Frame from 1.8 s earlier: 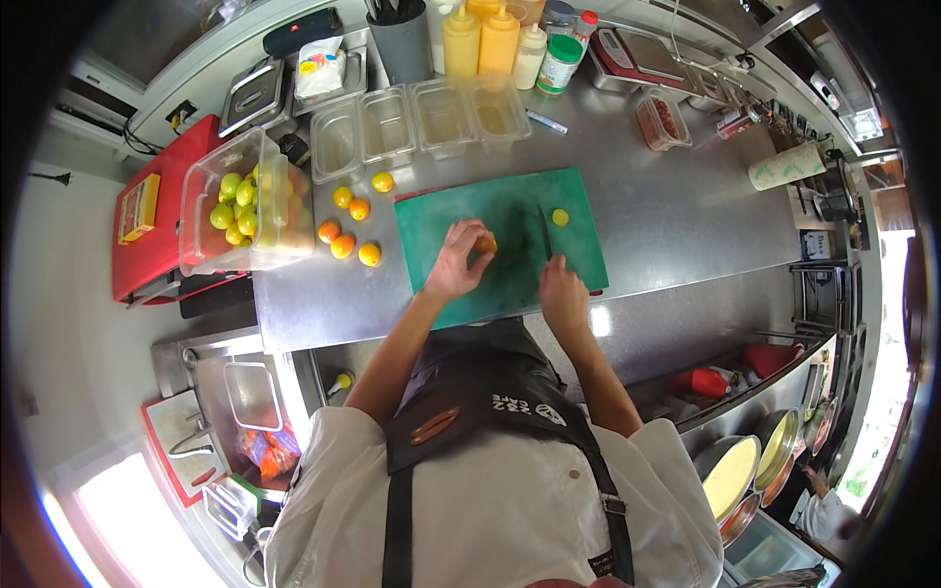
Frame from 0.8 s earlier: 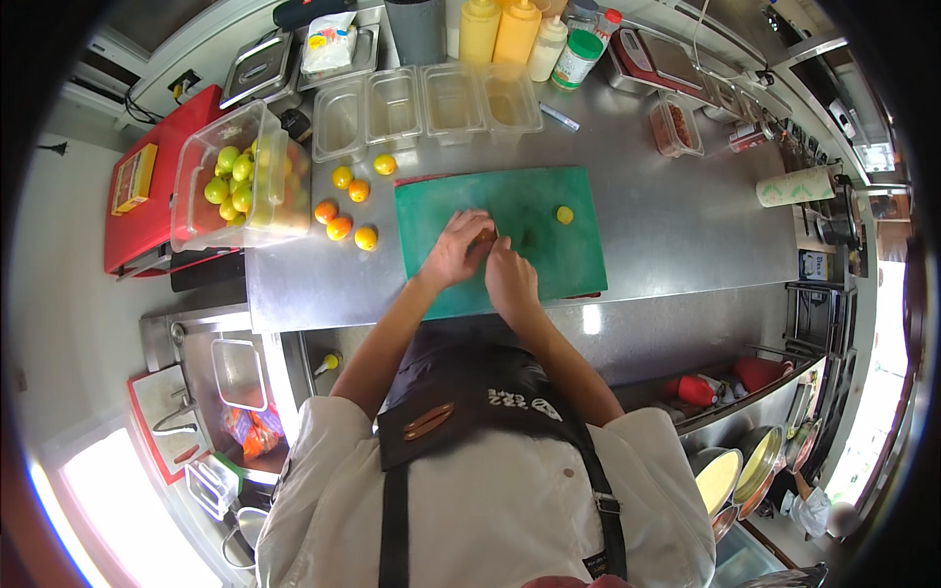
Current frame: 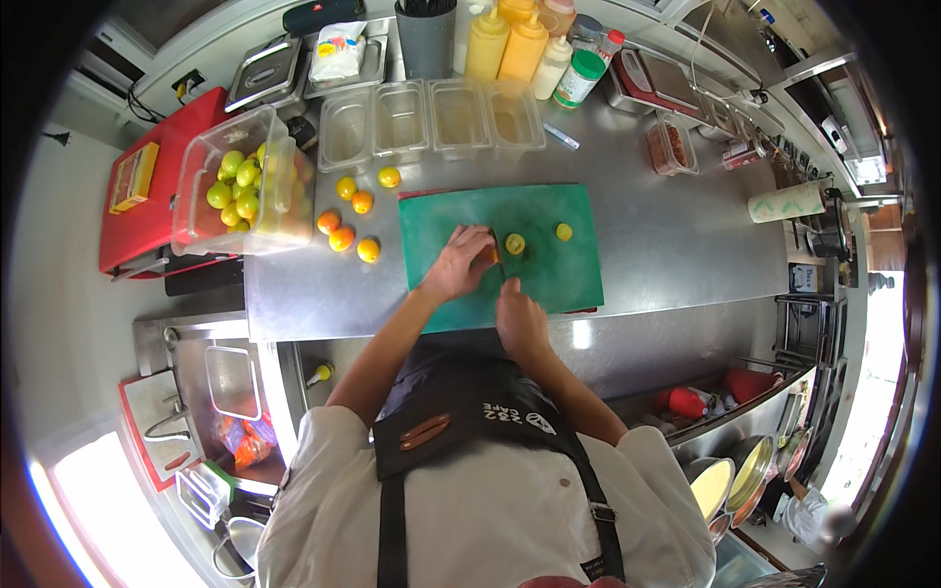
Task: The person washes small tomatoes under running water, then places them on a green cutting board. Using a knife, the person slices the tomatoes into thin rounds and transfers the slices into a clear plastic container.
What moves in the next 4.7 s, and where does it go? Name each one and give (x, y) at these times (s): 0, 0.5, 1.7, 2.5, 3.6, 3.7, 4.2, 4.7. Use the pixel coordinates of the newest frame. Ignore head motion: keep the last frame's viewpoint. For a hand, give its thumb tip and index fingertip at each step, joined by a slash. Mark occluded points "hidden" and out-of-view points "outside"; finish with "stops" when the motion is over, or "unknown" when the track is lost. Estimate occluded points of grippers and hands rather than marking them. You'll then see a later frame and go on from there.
chef's knife: (500, 262) (505, 249) (505, 279) (495, 243) (525, 274) (531, 274) (551, 288) (543, 272)
orange-red tomato: (488, 254) (482, 254) (484, 250) (484, 251) (475, 254) (470, 262) stops
left hand: (487, 260)/(492, 245) (485, 260)/(492, 246) (488, 260)/(490, 243) (487, 258)/(489, 244) (479, 259)/(475, 245) (481, 260)/(477, 247) (494, 232)/(500, 200) (481, 242)/(476, 223)
right hand: (502, 285)/(509, 284) (506, 286)/(514, 285) (510, 302)/(518, 302) (500, 275)/(507, 276) (533, 294)/(544, 295) (540, 301)/(548, 299) (568, 323)/(567, 318) (556, 303)/(557, 295)

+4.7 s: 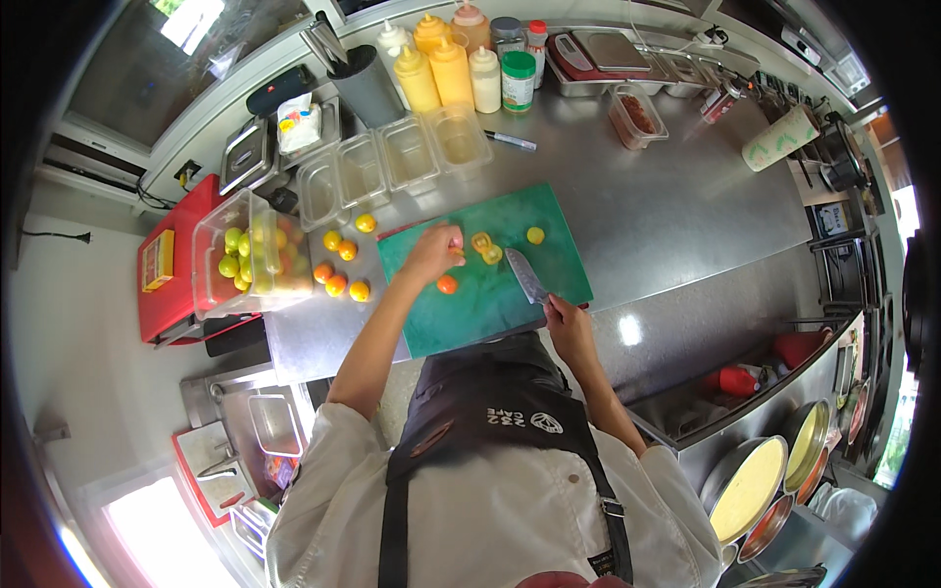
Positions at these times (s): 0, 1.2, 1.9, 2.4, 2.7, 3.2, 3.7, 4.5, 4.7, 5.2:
chef's knife: (529, 279) (521, 265) (531, 291) (538, 294) (532, 288) (534, 265) (523, 304) (514, 316) (515, 317) (510, 309)
orange-red tomato: (447, 284) (447, 284) (447, 284) (447, 284) (447, 284) (447, 284) (488, 308) (502, 313) stops
bunch of tomato slices: (487, 248) (489, 261) (496, 262) (502, 266) (499, 259) (416, 152) (414, 163) stops
left hand: (465, 263)/(457, 246) (488, 268)/(490, 237) (503, 283)/(498, 247) (513, 284)/(505, 260) (516, 273)/(504, 253) (431, 156)/(405, 140) (481, 313)/(485, 302) (497, 316)/(499, 312) stops
right hand: (547, 306)/(549, 298) (539, 292)/(540, 284) (549, 313)/(552, 308) (554, 315)/(556, 311) (547, 311)/(546, 309) (555, 297)/(552, 295) (542, 337)/(535, 350) (523, 346)/(519, 364) stops

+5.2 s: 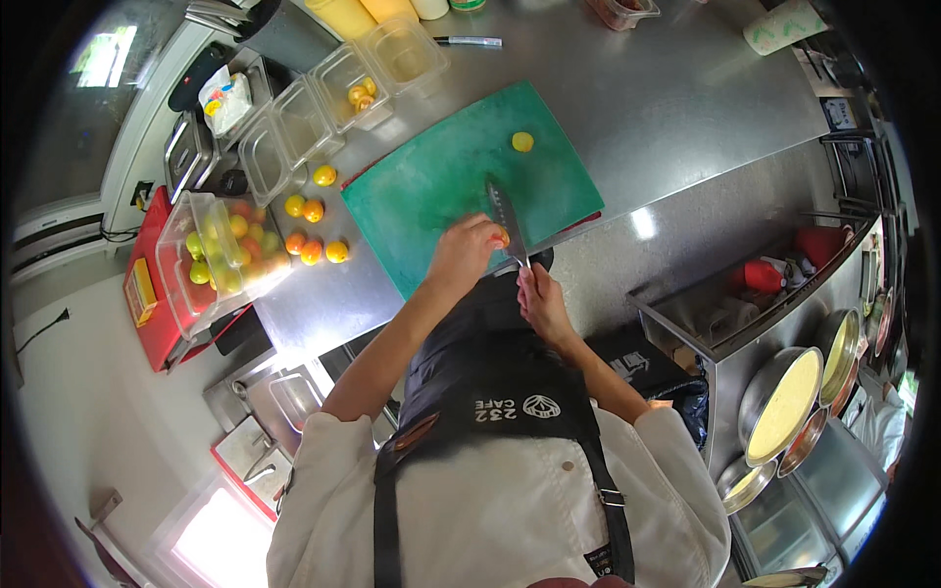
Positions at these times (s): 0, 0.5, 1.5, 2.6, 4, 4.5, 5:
chef's knife: (510, 231) (500, 277) (544, 225) (485, 194) (459, 200) (481, 198) (454, 198)
orange-red tomato: (500, 238) (501, 234) (495, 215) (512, 143) stops
yellow-orange tomato: (337, 251) (337, 251) (337, 251) (395, 223) (447, 204) stops
yellow tomato end piece: hidden hidden hidden hidden hidden (472, 178) (499, 156)
left hand: (500, 242)/(501, 241) (499, 229)/(500, 226) (500, 225)/(495, 205) (403, 230)/(386, 215) (447, 211)/(443, 198) stops
right hand: (528, 275)/(526, 294) (516, 295)/(524, 305) (574, 257)/(586, 263) (511, 220)/(520, 215) (469, 226)/(475, 224) (504, 228)/(515, 229) (466, 224)/(479, 224)

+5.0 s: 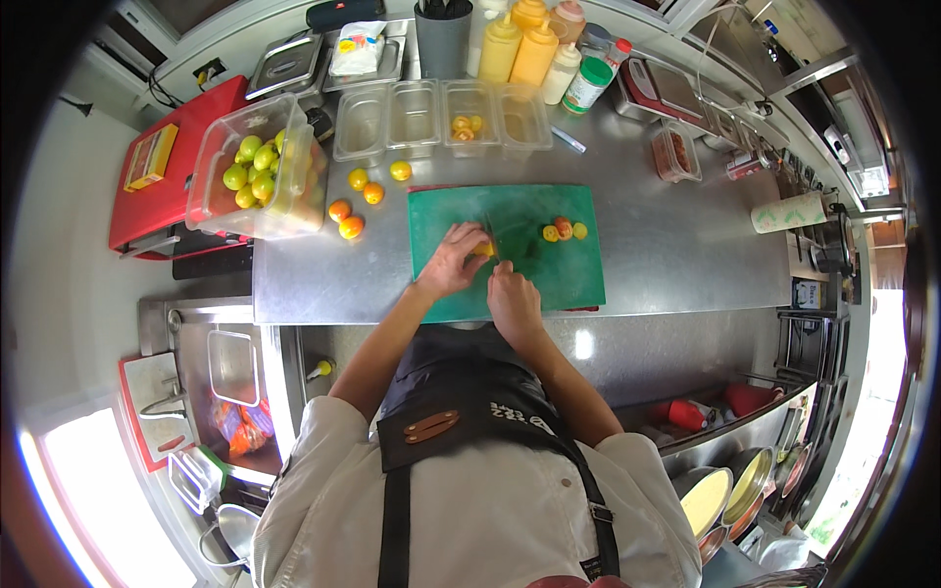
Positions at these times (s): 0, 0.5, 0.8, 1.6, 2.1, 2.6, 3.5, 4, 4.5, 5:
chef's knife: (494, 248) (499, 265) (498, 270) (506, 283) (493, 240) (503, 263) (499, 241) (492, 233) (493, 232) (508, 282)
right hand: (494, 273)/(503, 278) (502, 288)/(507, 292) (504, 298)/(508, 302) (510, 306)/(518, 310) (496, 272)/(505, 277) (506, 287)/(512, 292) (500, 266)/(509, 272) (492, 259)/(501, 265) (497, 265)/(504, 270) (511, 301)/(520, 310)

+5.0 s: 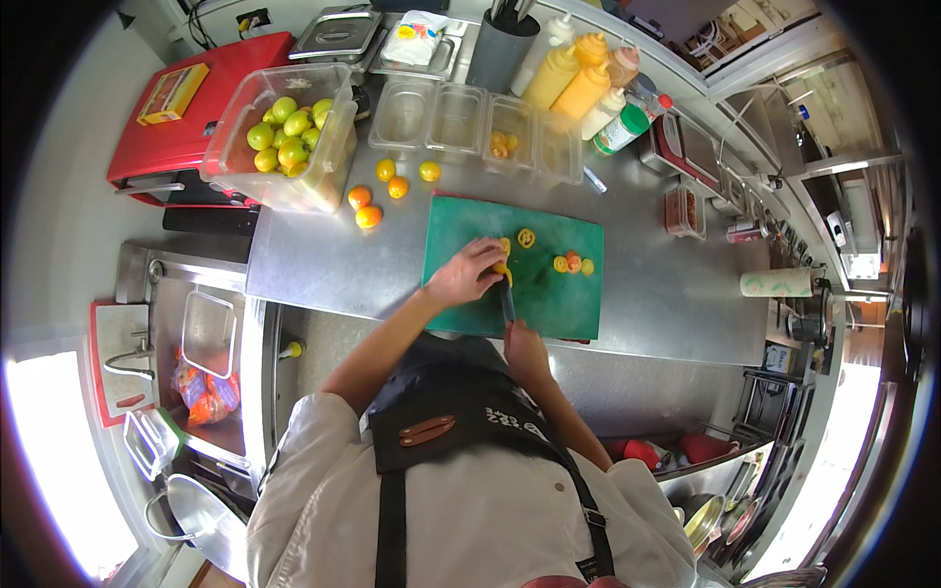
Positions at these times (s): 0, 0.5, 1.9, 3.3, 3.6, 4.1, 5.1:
chef's knife: (507, 301) (538, 290) (492, 310) (484, 327) (539, 294) (532, 261) (496, 289)
yellow-orange tomato: (498, 268) (559, 274) (596, 322) (604, 275) stops
bunch of tomato slices: (523, 240) (523, 240) (523, 240) (523, 240) (515, 247) (506, 242) (504, 147)
left hand: (499, 278)/(503, 263) (520, 268)/(514, 257) (479, 305)/(481, 303) (477, 293)/(474, 281) (502, 255)/(494, 233) (502, 260)/(493, 242) (412, 192)/(405, 181)
right hand: (507, 320)/(514, 330) (546, 321)/(554, 315) (481, 344)/(464, 357) (495, 362)/(491, 377) (553, 324)/(548, 338) (549, 283)/(548, 305) (519, 319)/(525, 325)

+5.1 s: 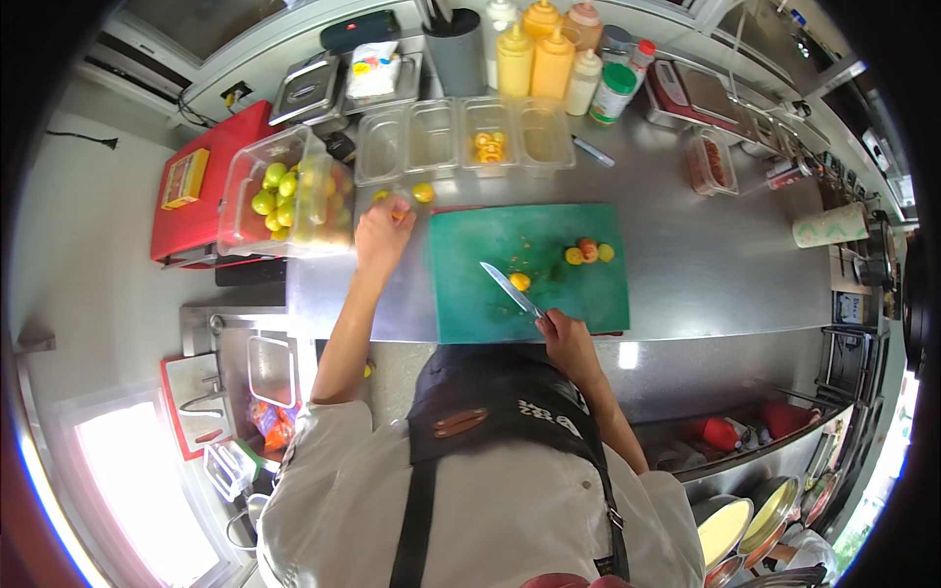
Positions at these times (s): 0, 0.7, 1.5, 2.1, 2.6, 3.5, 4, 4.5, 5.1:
chef's knife: (515, 293) (545, 278) (557, 279) (515, 273) (514, 272) (513, 265) (515, 274) (524, 301) (517, 288)
yellow-green tomato: (422, 193) (439, 212) (502, 273) (504, 274) (503, 275) stops
left hand: (411, 216)/(403, 208) (446, 223)/(440, 201) (503, 284)/(503, 266) stops
right hand: (542, 320)/(551, 324) (558, 320)/(559, 311) (557, 302)/(566, 304) (512, 296)/(522, 296) (512, 301)/(521, 300) (512, 293)/(522, 293) (514, 297)/(522, 300) (524, 322)/(535, 326) (517, 312)/(525, 313)

